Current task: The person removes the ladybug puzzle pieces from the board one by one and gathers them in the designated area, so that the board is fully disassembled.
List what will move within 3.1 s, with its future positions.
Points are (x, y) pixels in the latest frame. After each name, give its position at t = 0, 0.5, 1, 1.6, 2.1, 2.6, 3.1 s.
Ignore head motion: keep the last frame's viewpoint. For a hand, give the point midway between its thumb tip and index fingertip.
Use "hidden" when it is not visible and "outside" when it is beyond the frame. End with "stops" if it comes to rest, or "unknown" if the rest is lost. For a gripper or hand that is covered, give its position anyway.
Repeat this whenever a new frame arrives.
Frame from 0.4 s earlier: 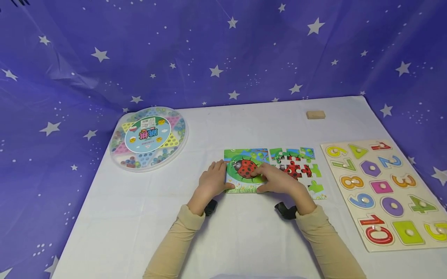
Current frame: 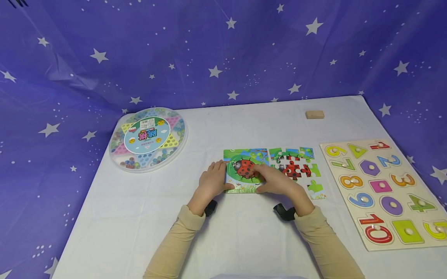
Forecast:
green and white ladybug puzzle edge piece: (247, 186) (247, 184) (247, 185) (267, 183) (297, 188) (298, 192) hidden
right hand: (251, 185) (252, 187) (249, 189) (270, 187) (299, 193) (299, 195) (260, 181)

